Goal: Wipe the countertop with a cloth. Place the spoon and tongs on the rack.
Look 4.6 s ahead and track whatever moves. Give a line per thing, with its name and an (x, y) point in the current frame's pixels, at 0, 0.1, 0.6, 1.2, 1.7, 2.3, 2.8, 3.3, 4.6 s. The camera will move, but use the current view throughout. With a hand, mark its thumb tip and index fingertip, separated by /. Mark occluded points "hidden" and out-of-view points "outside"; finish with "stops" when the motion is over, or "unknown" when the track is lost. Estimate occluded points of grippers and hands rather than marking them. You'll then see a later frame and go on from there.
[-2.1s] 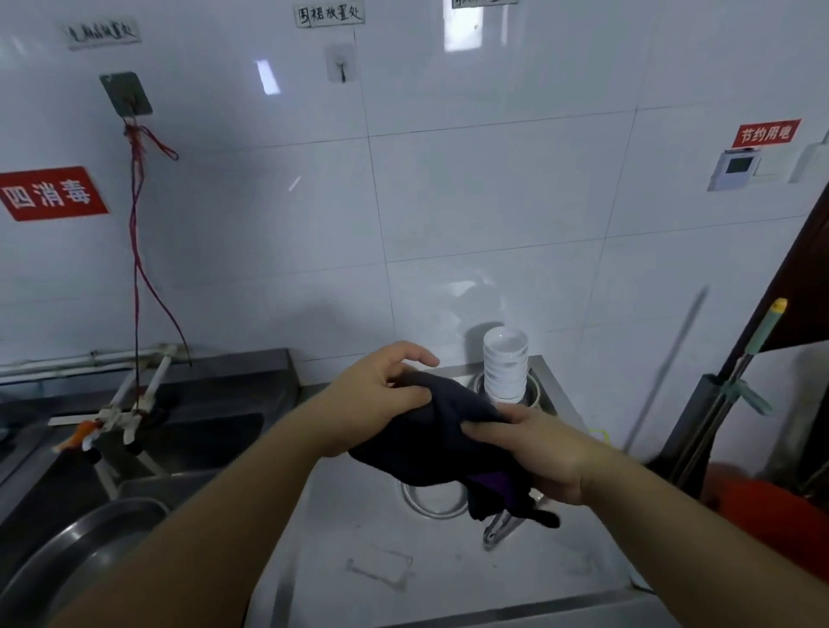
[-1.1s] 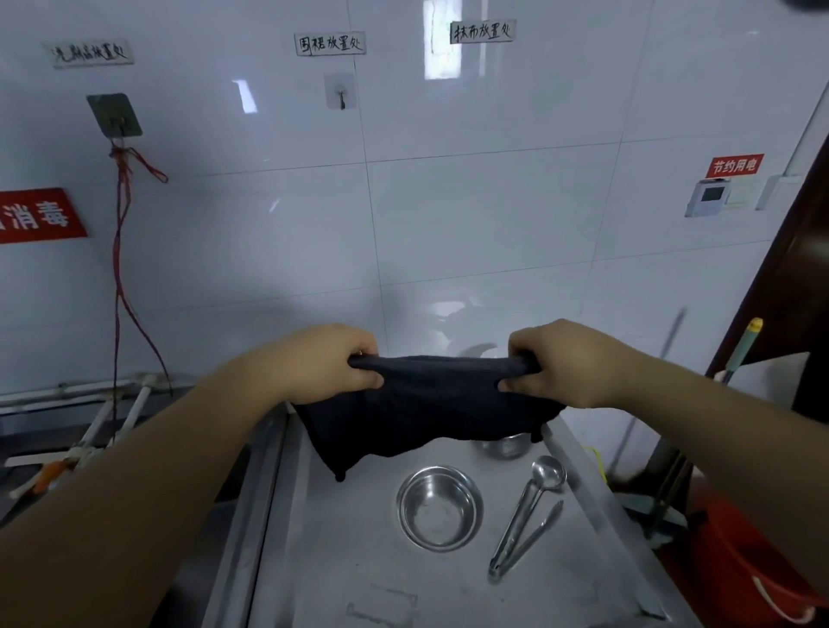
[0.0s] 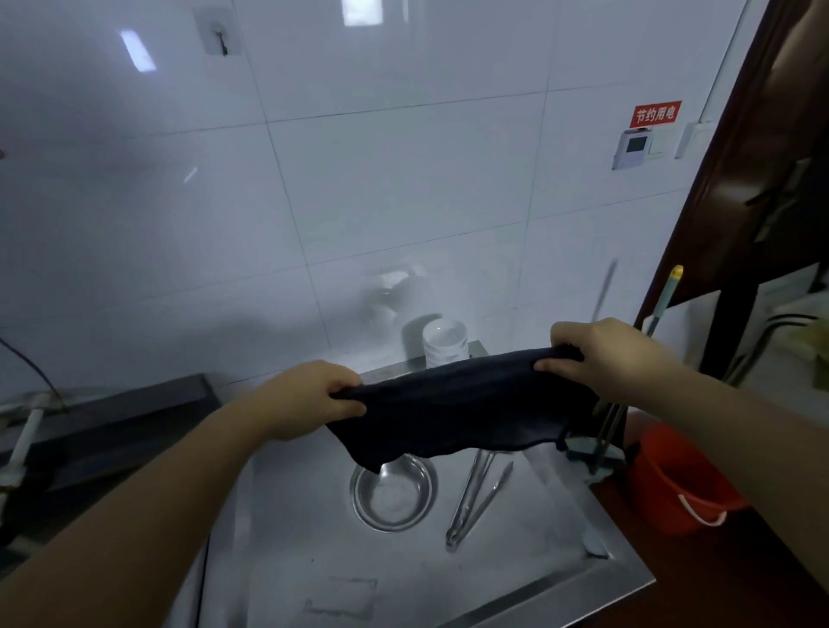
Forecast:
dark cloth: (460, 408) (479, 410) (542, 396) (543, 496) outside (529, 625) outside (528, 616) (525, 611)
left hand: (360, 409)/(350, 413) (373, 411)/(376, 412) (459, 400)/(457, 403) (465, 530)/(483, 518) outside (436, 611)/(436, 605) outside/(465, 611) (472, 601)/(455, 569) (487, 504)/(465, 485)
right hand: (538, 361)/(567, 362) (553, 363)/(582, 362) (613, 351)/(635, 355) (622, 453)/(636, 452) (642, 588)/(642, 597) (586, 543)/(584, 534) (572, 586)/(560, 560) (585, 546)/(569, 525) (534, 526)/(532, 518)

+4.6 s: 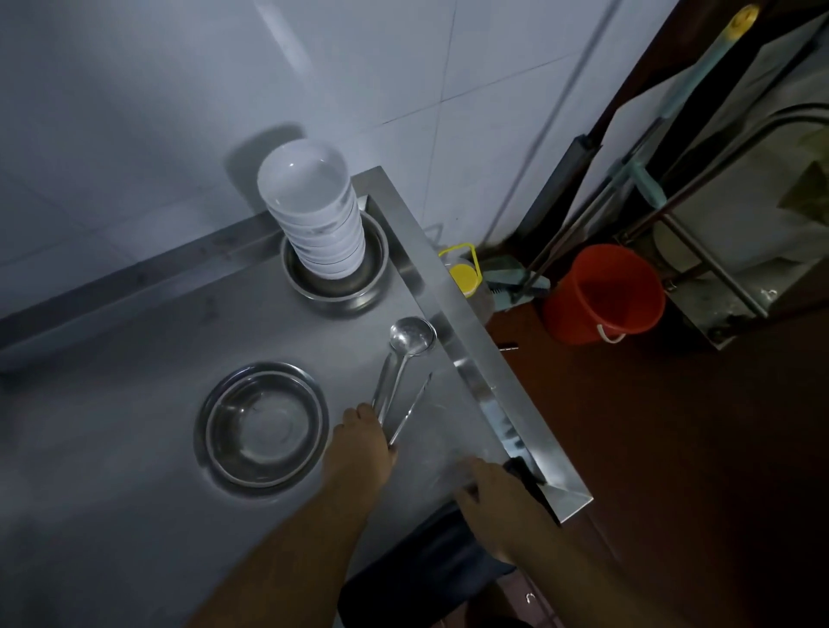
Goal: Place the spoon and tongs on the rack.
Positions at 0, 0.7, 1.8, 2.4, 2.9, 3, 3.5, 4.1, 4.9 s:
metal tongs: (395, 412) (336, 478) (271, 517) (307, 571) outside outside outside hidden hidden
metal ladle spoon: (402, 364) (402, 364) (415, 384) (479, 398) (413, 495) (383, 552) outside hidden hidden
left hand: (397, 442)/(366, 416) (354, 498)/(317, 483) (293, 544)/(269, 536) (341, 583)/(316, 606) outside outside outside unknown
right hand: (460, 487)/(456, 461) (444, 457)/(447, 453) (412, 425)/(420, 422) (537, 493)/(544, 463) (485, 482)/(519, 502) (458, 534)/(495, 550) outside unknown

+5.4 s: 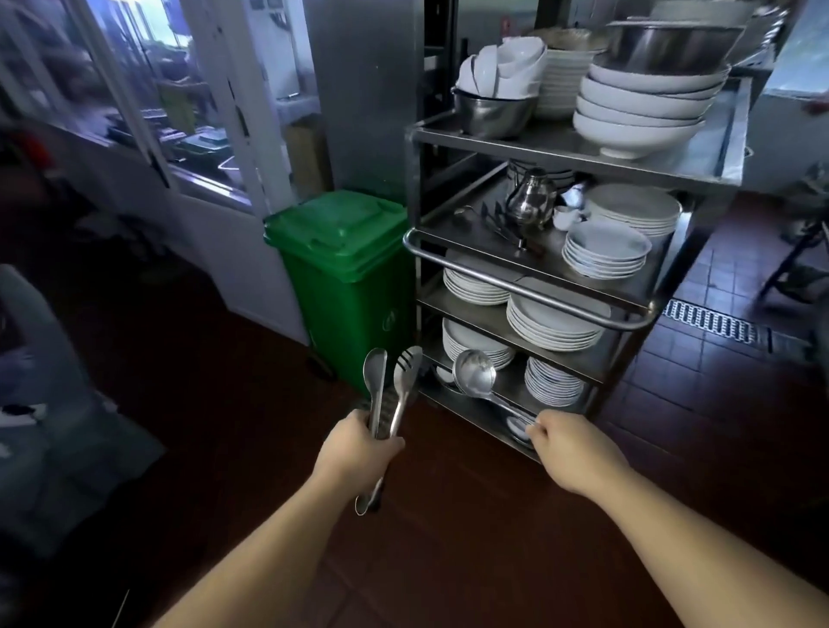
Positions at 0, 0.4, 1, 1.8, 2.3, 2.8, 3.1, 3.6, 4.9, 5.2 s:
metal tongs: (385, 422) (396, 346) (435, 251) (469, 210) (479, 220) (477, 230) (474, 232) (474, 232) (467, 207) (467, 209)
metal ladle spoon: (497, 399) (483, 334) (497, 251) (528, 231) (534, 231) (535, 230) (535, 231) (534, 233) (504, 244) (502, 247)
left hand: (402, 441)/(380, 428) (411, 364)/(395, 356) (443, 268)/(431, 263) (463, 221)/(465, 218) (467, 226)/(477, 223) (463, 230)/(479, 225) (460, 231)/(474, 229) (460, 233)/(477, 226) (472, 221)/(479, 208) (467, 222)/(474, 211)
right hand: (532, 423)/(549, 445) (508, 349)/(520, 365) (516, 264)/(521, 276) (535, 248)/(533, 254) (540, 243)/(537, 252) (540, 243)/(537, 251) (540, 244)/(537, 252) (541, 245)/(539, 253) (521, 252)/(523, 257) (522, 253)/(524, 257)

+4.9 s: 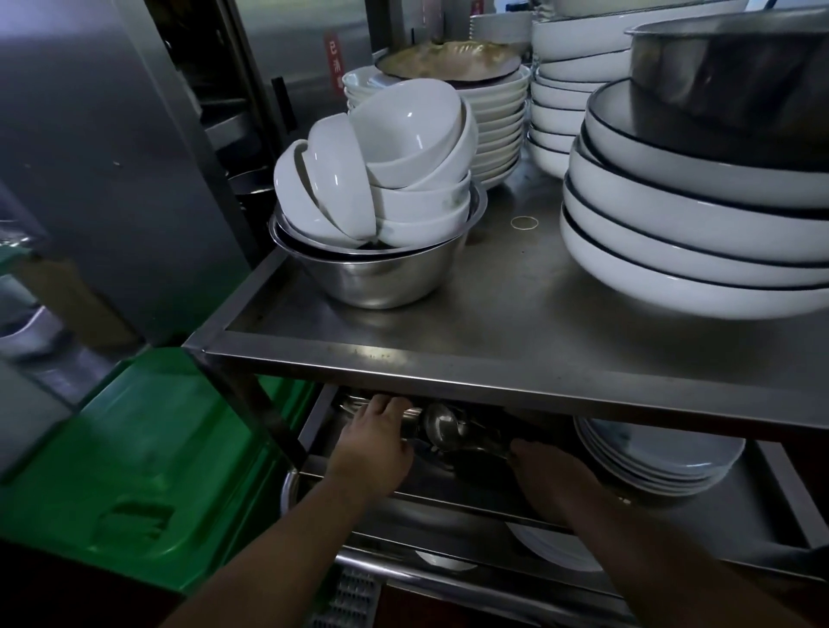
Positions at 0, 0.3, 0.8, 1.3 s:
left hand: (407, 440)/(409, 400) (397, 447)/(402, 409) (394, 457)/(403, 415) (453, 475)/(459, 433)
right hand: (512, 458)/(512, 454) (512, 456)/(513, 451) (516, 458)/(515, 449) (522, 487)/(525, 469)

